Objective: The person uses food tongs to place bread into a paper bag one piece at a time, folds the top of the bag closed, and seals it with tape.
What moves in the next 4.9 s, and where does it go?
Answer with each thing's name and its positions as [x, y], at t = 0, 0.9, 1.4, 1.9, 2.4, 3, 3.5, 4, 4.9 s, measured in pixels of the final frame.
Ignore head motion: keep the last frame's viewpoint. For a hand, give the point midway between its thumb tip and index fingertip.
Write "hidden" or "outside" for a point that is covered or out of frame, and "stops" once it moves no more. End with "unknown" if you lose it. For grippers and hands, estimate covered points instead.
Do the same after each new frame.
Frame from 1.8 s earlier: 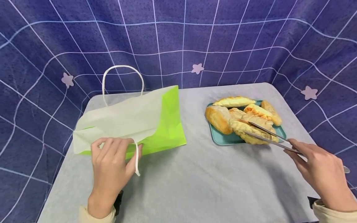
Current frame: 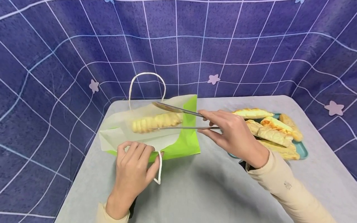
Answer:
metal food tongs: [195, 121] [261, 118] [278, 133] [270, 142] [263, 141] [259, 141] [259, 143] [259, 142] [257, 138]
green and white paper bag: [153, 133] [157, 127] stops
ridged oblong bread: [157, 122] [170, 135] stops
plump oval bread roll: [235, 130] [235, 130] [235, 130] [235, 130] [235, 130] [235, 130] [235, 128] [233, 128] [226, 120]
right hand: [196, 123] [261, 123] [282, 140] [271, 149] [264, 146] [259, 146] [256, 147] [257, 150] [257, 143]

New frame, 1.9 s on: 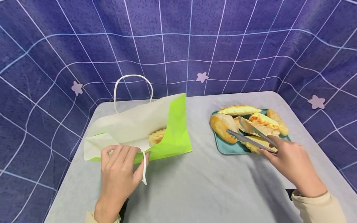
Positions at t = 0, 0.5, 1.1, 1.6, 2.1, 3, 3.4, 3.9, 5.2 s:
metal food tongs: [258, 138] [251, 138] [248, 138] [247, 140] [247, 139] [245, 136] [247, 134] [252, 129] [179, 126]
plump oval bread roll: [224, 128] [224, 128] [224, 128] [223, 126] [222, 126] [214, 118] [214, 114] [215, 102] [127, 116]
right hand: [258, 146] [252, 142] [247, 143] [244, 144] [245, 147] [245, 140] [249, 141] [256, 138] [184, 129]

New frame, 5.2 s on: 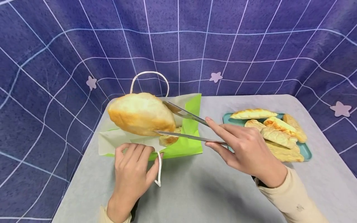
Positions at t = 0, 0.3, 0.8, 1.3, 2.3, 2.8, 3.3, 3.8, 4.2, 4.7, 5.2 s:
metal food tongs: [198, 129] [208, 125] [229, 122] [254, 125] [285, 154] [295, 162] [296, 160] [296, 160] [293, 159] [284, 151] [268, 145]
plump oval bread roll: [142, 115] [165, 137] stops
striped croissant: [286, 153] [286, 153] [286, 153] [286, 153] [286, 153] [286, 153] [286, 150] [279, 148] [271, 145] [257, 132] [236, 124]
right hand: [203, 132] [212, 130] [233, 128] [255, 131] [286, 161] [299, 170] [305, 168] [301, 167] [298, 166] [292, 162] [282, 159]

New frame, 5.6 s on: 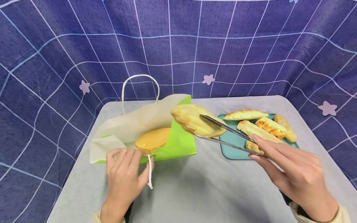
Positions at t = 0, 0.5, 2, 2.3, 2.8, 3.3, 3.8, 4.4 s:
metal food tongs: [238, 139] [212, 132] [199, 124] [217, 125] [247, 134] [277, 142] [288, 156] [289, 155]
striped croissant: [198, 121] [168, 113] [143, 128] stops
short braided bread: [254, 147] [254, 147] [254, 147] [254, 147] [254, 147] [254, 147] [254, 147] [273, 146]
left hand: [144, 155] [144, 157] [144, 159] [144, 158] [144, 156] [146, 153] [150, 152] [151, 154]
right hand: [251, 152] [225, 142] [204, 130] [224, 133] [251, 141] [278, 147] [288, 160] [292, 161]

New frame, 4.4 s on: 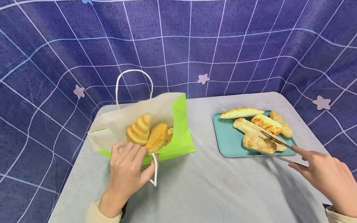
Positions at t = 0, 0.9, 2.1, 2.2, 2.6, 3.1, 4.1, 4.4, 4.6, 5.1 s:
metal food tongs: [284, 152] [282, 152] [253, 142] [251, 140] [238, 138] [212, 125] [188, 121] [188, 119] [191, 120] [221, 119]
short braided bread: [259, 143] [257, 142] [219, 125] [215, 124] [200, 122] [170, 110] [148, 107] [151, 114] [163, 137] [163, 137]
right hand: [287, 157] [285, 157] [260, 151] [258, 150] [246, 148] [218, 134] [190, 124] [190, 124] [194, 125] [222, 125]

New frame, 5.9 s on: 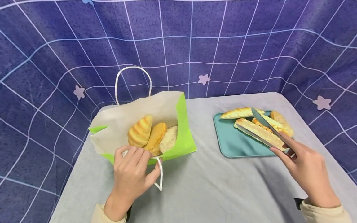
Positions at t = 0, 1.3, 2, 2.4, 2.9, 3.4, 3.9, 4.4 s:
metal food tongs: [269, 134] [280, 144] [276, 145] [280, 147] [285, 150] [276, 145] [266, 133] [235, 123]
long flat pale bread: [260, 134] [260, 134] [255, 134] [253, 136] [251, 135] [239, 130] [216, 115] [179, 102]
right hand: [271, 143] [285, 149] [279, 151] [284, 153] [290, 157] [281, 152] [271, 142] [241, 133]

